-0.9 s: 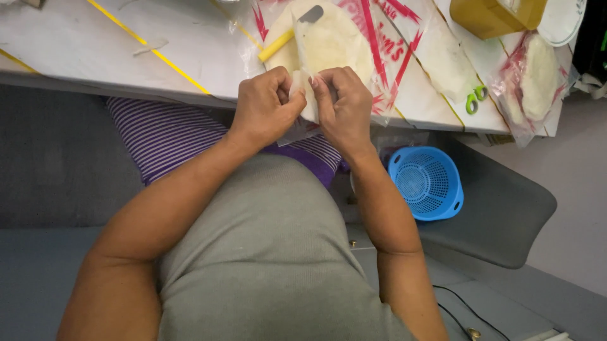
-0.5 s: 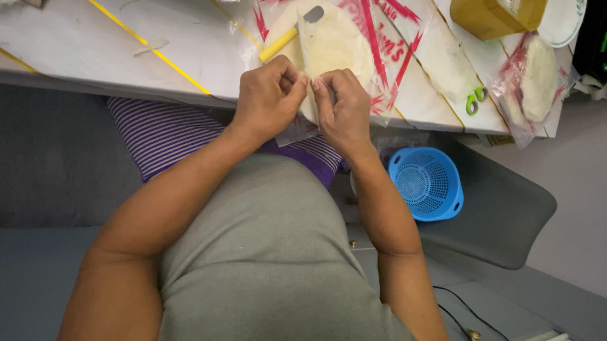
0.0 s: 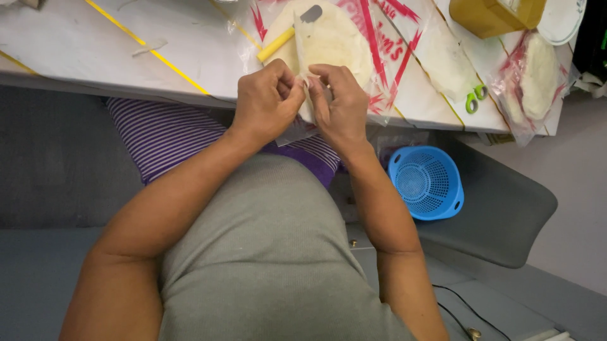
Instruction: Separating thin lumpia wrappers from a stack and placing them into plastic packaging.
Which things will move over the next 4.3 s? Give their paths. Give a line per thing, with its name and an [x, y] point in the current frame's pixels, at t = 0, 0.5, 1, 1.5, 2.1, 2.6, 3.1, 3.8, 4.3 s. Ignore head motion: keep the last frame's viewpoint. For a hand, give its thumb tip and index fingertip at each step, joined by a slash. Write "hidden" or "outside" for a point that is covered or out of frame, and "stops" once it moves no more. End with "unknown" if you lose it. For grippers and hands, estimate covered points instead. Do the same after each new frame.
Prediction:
left hand: [300, 82]/[289, 91] [301, 86]/[296, 62] [301, 80]/[301, 59] [300, 79]/[295, 62] [297, 81]/[290, 63] [297, 80]/[289, 64] [299, 82]/[289, 66] [296, 80]/[286, 67] [308, 93]/[290, 59]
right hand: [311, 79]/[312, 69] [314, 83]/[311, 79] [316, 83]/[317, 77] [311, 85]/[313, 72] [316, 80]/[313, 82] [306, 79]/[308, 72] [313, 80]/[313, 82] [313, 76]/[312, 73] [314, 78]/[312, 78]

